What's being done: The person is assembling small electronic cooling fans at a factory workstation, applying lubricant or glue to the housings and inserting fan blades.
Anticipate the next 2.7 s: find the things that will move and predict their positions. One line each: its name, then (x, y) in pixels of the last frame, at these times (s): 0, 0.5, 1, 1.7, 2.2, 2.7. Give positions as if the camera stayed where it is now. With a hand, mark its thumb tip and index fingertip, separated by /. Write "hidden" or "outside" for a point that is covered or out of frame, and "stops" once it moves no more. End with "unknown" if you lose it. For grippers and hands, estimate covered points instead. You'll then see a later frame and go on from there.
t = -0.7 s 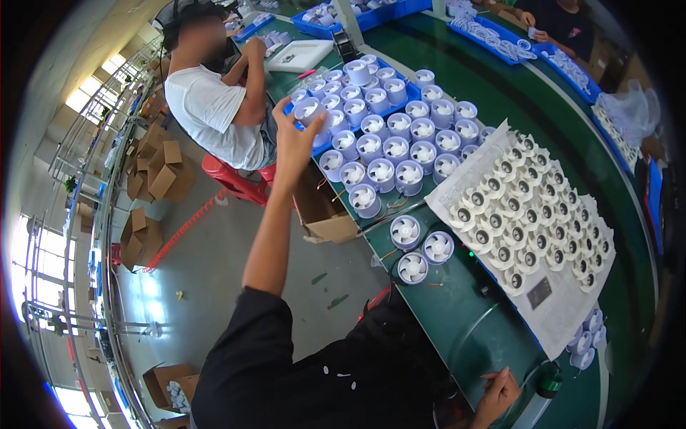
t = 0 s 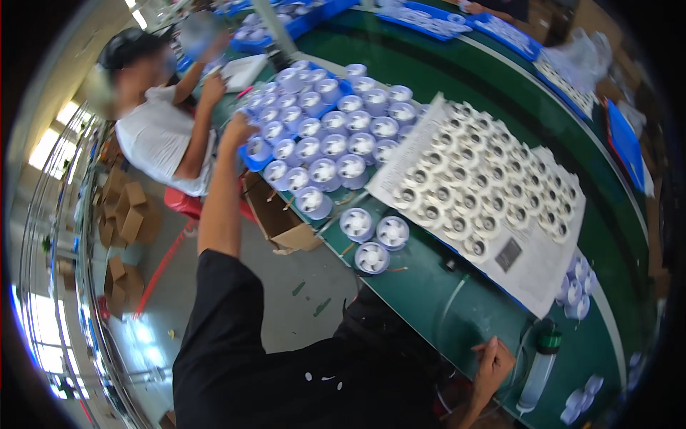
bunch of four empty lavender fan housings: (582, 399) (582, 399) (579, 394) (561, 387) (478, 333) (485, 339)
clear dispenser syringe with green cap: (539, 367) (539, 367) (539, 367) (539, 367) (539, 367) (564, 423)
left hand: (259, 132)/(247, 119) (260, 126)/(260, 114) (432, 337)/(438, 336) (432, 326)/(438, 317) (441, 351)/(476, 302) (450, 358)/(471, 332)
right hand: (493, 337)/(477, 350) (508, 356)/(502, 367) (577, 399)/(591, 400) (561, 401)/(569, 388) (495, 356)/(514, 340) outside/(594, 404)

